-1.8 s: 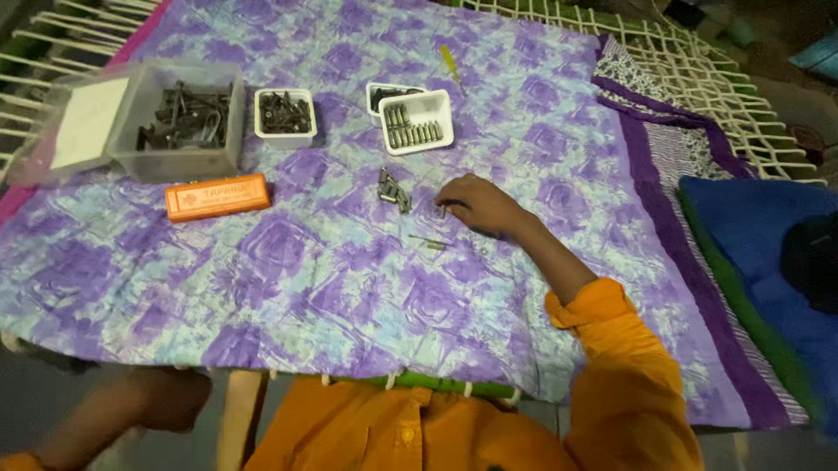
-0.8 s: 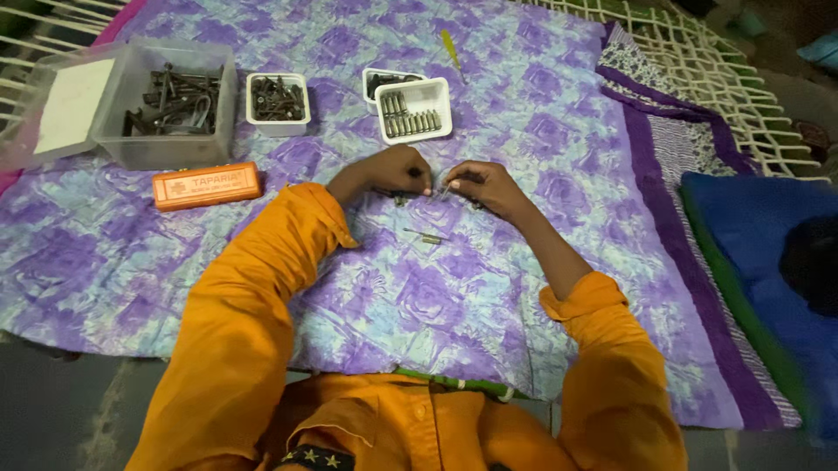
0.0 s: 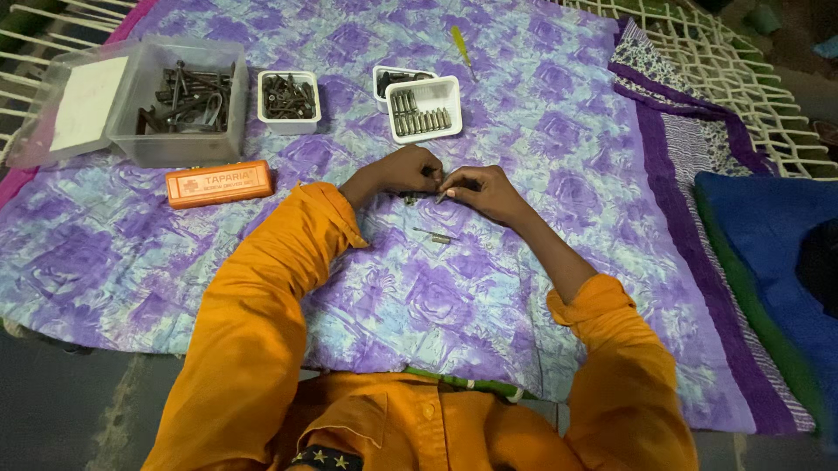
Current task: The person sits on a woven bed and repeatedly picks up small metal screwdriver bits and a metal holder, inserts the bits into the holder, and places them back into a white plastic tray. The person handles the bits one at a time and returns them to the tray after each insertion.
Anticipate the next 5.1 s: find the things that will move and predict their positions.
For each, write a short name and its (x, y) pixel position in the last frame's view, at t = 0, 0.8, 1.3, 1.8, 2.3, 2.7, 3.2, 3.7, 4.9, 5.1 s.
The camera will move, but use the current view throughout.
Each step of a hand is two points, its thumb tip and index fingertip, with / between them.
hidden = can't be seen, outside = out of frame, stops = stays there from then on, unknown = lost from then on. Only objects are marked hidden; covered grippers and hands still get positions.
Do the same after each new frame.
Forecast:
thin metal screwdriver bit: (443, 196) (447, 195) (459, 177) (463, 167) (445, 167) stops
left hand: (435, 190)/(435, 185) (439, 192)/(435, 187) (459, 174)/(461, 167) (462, 165)/(462, 162) (452, 167)/(443, 167) (442, 171)/(445, 171) (443, 178)/(450, 171) (445, 178)/(452, 172) (446, 171)/(449, 171) (446, 171)/(449, 170)
right hand: (449, 193)/(444, 188) (457, 201)/(456, 195) (466, 181)/(469, 175) (461, 181)/(464, 165) (449, 200)/(444, 196) (451, 200)/(450, 192) (468, 173)/(464, 167) (470, 170)/(467, 166) (454, 195)/(450, 186) (453, 194)/(452, 186)

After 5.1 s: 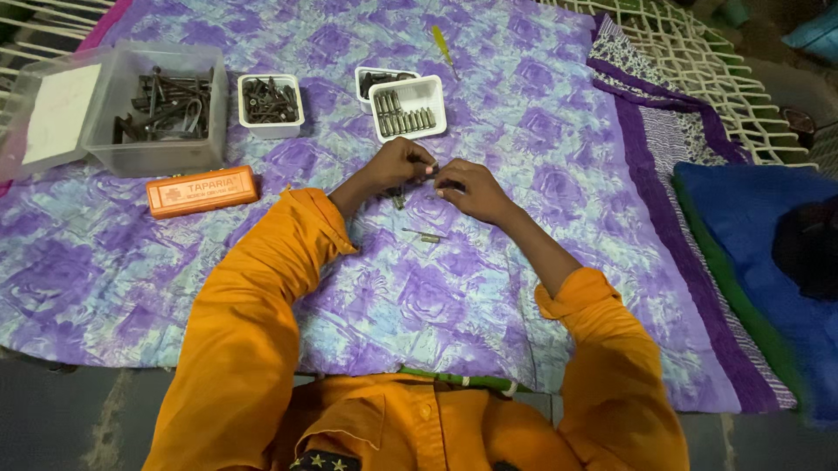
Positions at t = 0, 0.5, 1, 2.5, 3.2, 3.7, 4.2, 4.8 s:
silver cylindrical metal holder: (429, 238) (427, 242) (432, 173) (435, 165) (432, 166) (415, 143) (428, 155) (430, 157)
left hand: (430, 170)/(433, 170) (427, 172)/(431, 169) (427, 173)/(431, 169) (431, 163)/(429, 163) (425, 167)/(425, 162) (416, 143)/(418, 145) (421, 156)/(423, 153) (422, 163)/(423, 157)
right hand: (438, 194)/(437, 185) (432, 249)/(421, 233) (441, 190)/(437, 183) (440, 183)/(443, 149) (446, 177)/(443, 160) (427, 156)/(421, 145) (450, 168)/(448, 160) (440, 174)/(440, 165)

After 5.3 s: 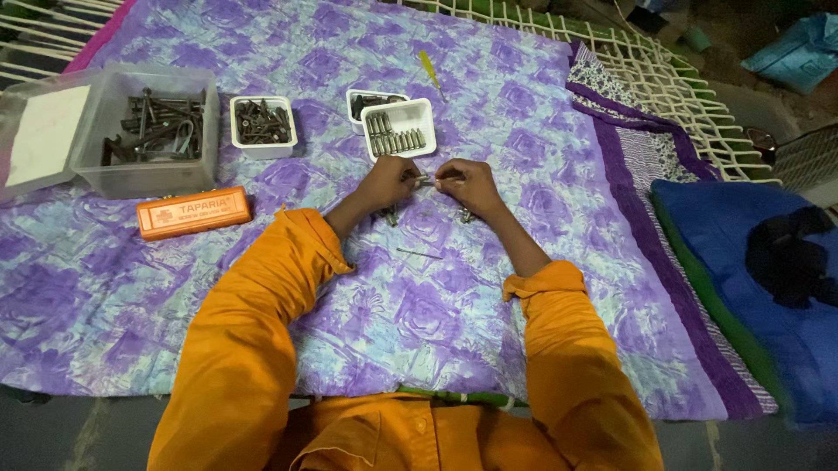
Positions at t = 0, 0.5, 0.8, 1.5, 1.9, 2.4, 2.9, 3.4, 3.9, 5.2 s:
right hand: (436, 186)/(436, 176) (434, 180)/(434, 167) (434, 178)/(433, 170) (431, 174)/(432, 161) (432, 178)/(434, 154) (434, 173)/(439, 153) (434, 177)/(435, 151) (431, 180)/(429, 168) (431, 181)/(430, 171) (428, 183)/(430, 176)

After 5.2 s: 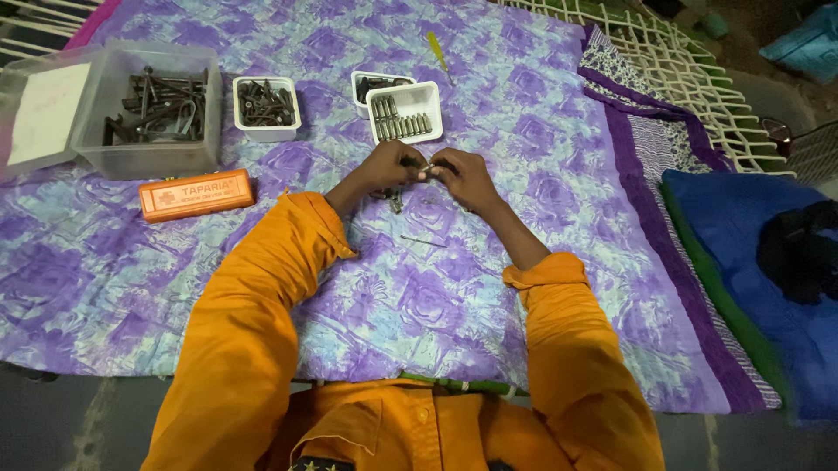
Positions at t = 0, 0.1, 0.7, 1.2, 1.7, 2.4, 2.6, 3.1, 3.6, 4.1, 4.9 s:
left hand: (423, 178)/(425, 172) (422, 176)/(425, 172) (422, 173)/(424, 170) (421, 170)/(422, 170) (423, 171)/(423, 169) (422, 172)/(421, 169) (422, 171)/(420, 170) (419, 172)/(421, 170) (418, 171)/(422, 167) (420, 166)/(422, 164) (421, 160)/(424, 159)
right hand: (433, 170)/(435, 163) (431, 169)/(434, 162) (432, 173)/(434, 165) (433, 172)/(433, 161) (432, 170)/(434, 165) (434, 171)/(436, 143) (434, 167)/(436, 142) (433, 172)/(435, 143) (434, 168)/(437, 146) (434, 167)/(440, 135) (434, 168)/(434, 165)

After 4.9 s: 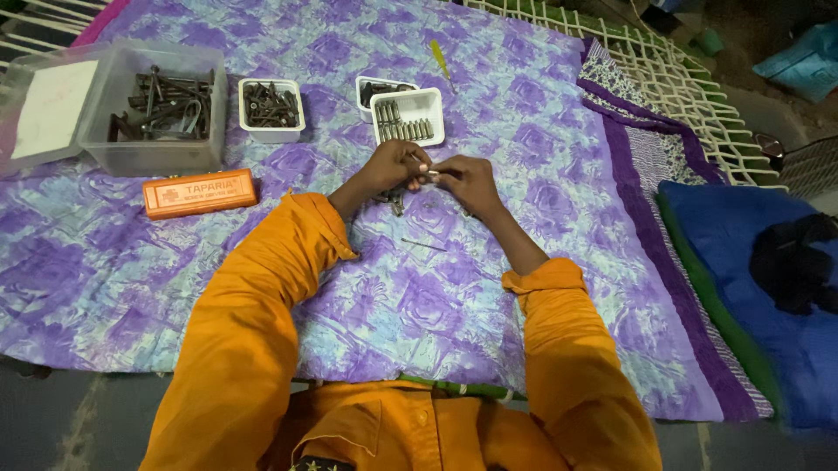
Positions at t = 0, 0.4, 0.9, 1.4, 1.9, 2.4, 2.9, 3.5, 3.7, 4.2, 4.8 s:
silver cylindrical metal holder: (432, 174) (433, 176) (433, 170) (433, 166) (435, 166) (436, 160) (431, 158) (435, 155) (437, 155) (436, 157) (438, 150)
left hand: (424, 165)/(426, 165) (425, 167)/(429, 166) (425, 164)/(428, 163) (429, 166)/(433, 161) (428, 158)/(431, 159) (430, 156)/(431, 159) (426, 152)/(425, 156) (426, 148)/(425, 153) stops
right hand: (436, 174)/(436, 171) (437, 171)/(439, 171) (435, 174)/(438, 171) (441, 166)/(438, 168) (440, 167)/(436, 161) (440, 163)/(446, 164) (438, 167)/(442, 162) (438, 160)/(442, 155) (438, 152)/(442, 164) (441, 166)/(440, 152) (446, 141)/(448, 163)

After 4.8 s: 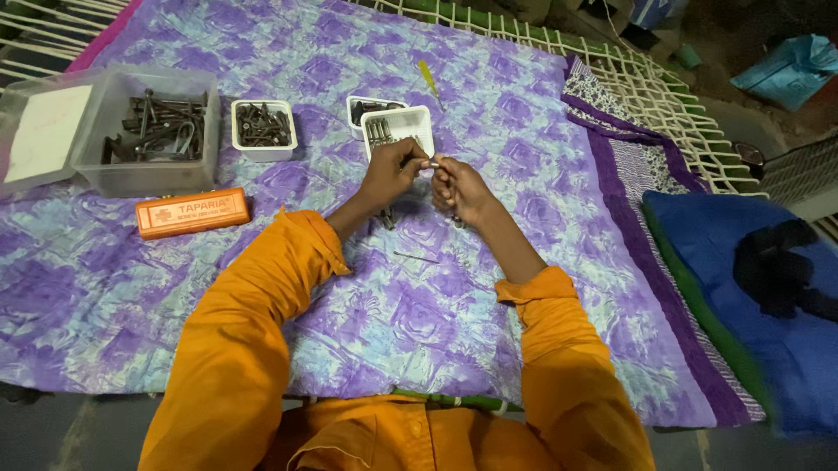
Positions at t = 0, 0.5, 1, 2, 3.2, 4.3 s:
silver cylindrical metal holder: (432, 164) (429, 167) (396, 119) (393, 124) hidden hidden
left hand: (426, 161)/(424, 162) (357, 118)/(357, 118) (365, 134)/(356, 128) (372, 140)/(365, 137) (366, 137)/(357, 127) (420, 224)/(431, 211)
right hand: (440, 155)/(443, 175) (435, 165)/(433, 176) (399, 120)/(400, 117) (398, 127)/(399, 125) (407, 127)/(413, 131) (470, 212)/(466, 203)

